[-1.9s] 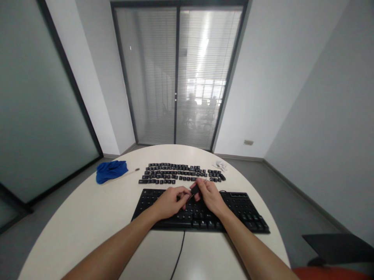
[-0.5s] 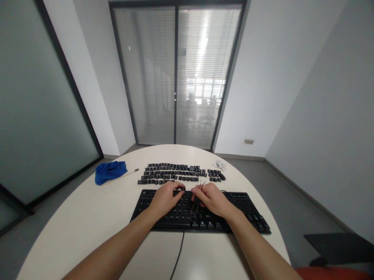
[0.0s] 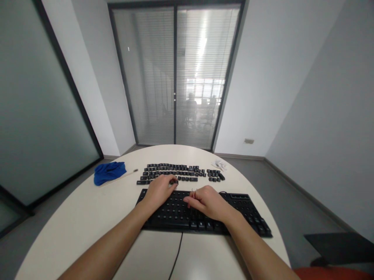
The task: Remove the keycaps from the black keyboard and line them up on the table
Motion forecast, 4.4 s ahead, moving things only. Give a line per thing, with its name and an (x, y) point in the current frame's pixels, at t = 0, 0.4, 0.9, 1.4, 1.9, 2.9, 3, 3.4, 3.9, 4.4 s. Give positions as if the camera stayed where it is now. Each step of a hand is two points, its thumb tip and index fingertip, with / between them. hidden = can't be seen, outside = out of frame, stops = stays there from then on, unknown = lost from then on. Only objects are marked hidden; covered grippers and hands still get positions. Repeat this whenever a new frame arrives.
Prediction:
wire keycap puller with black handle: (192, 203) (193, 202) (194, 201) (196, 200) (195, 201) (196, 200) stops
small black keycap: hidden hidden hidden hidden hidden (194, 219) (194, 219) (195, 217) (195, 210) (182, 182)
left hand: (176, 184)/(177, 181) (177, 183)/(179, 181) (177, 182)/(179, 179) (188, 217)/(192, 207) (187, 219)/(190, 208) (194, 222)/(194, 212) (194, 223)/(194, 213) (194, 221)/(190, 218) (193, 212)/(194, 207) (182, 185)/(183, 183)
right hand: (185, 199)/(190, 209) (185, 198)/(190, 208) (185, 196)/(190, 208) (190, 186)/(192, 202) (187, 193)/(190, 206) (190, 185)/(192, 200) (190, 185)/(192, 200) (190, 185)/(192, 200) (192, 183)/(194, 199) (193, 182)/(195, 197)

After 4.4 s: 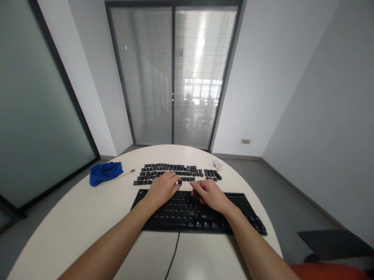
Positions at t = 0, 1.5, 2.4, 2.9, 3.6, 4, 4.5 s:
black keyboard: (195, 212) (195, 212) (195, 212) (192, 210) (188, 208) stops
left hand: (179, 185)/(180, 183) (178, 184)/(179, 181) (187, 206)/(192, 201) (186, 205)/(189, 203) (182, 205)/(187, 203) (188, 214)/(187, 206) (193, 220)/(191, 214)
right hand: (190, 182)/(192, 197) (189, 187)/(193, 201) (190, 185)/(193, 199) (184, 198)/(189, 208) (189, 183)/(189, 199) stops

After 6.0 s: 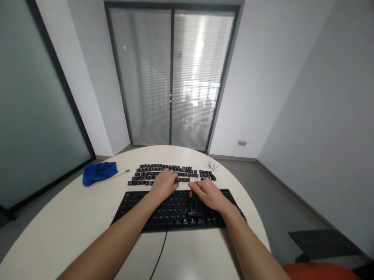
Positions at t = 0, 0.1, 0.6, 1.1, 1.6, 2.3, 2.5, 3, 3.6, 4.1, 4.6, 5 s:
wire keycap puller with black handle: (195, 196) (195, 196) (195, 196) (197, 196) (189, 202) (192, 201) (193, 198) (193, 199) (194, 195) (197, 200) stops
black keyboard: (178, 210) (178, 210) (178, 210) (178, 210) (171, 209) stops
left hand: (177, 184)/(177, 182) (177, 184)/(177, 182) (177, 185)/(177, 183) (188, 207)/(190, 195) (185, 223)/(187, 205) (185, 217)/(190, 204) (185, 217)/(191, 204) (185, 216)/(189, 208) (188, 216)/(189, 213) stops
right hand: (188, 183)/(190, 197) (188, 184)/(190, 197) (189, 184)/(191, 197) (190, 182)/(193, 197) (182, 193)/(186, 204) (183, 193)/(190, 206) (185, 187)/(187, 202) (186, 187)/(188, 202) (190, 178)/(190, 195) (191, 196)/(192, 205) (186, 206)/(189, 208) (187, 206)/(193, 210)

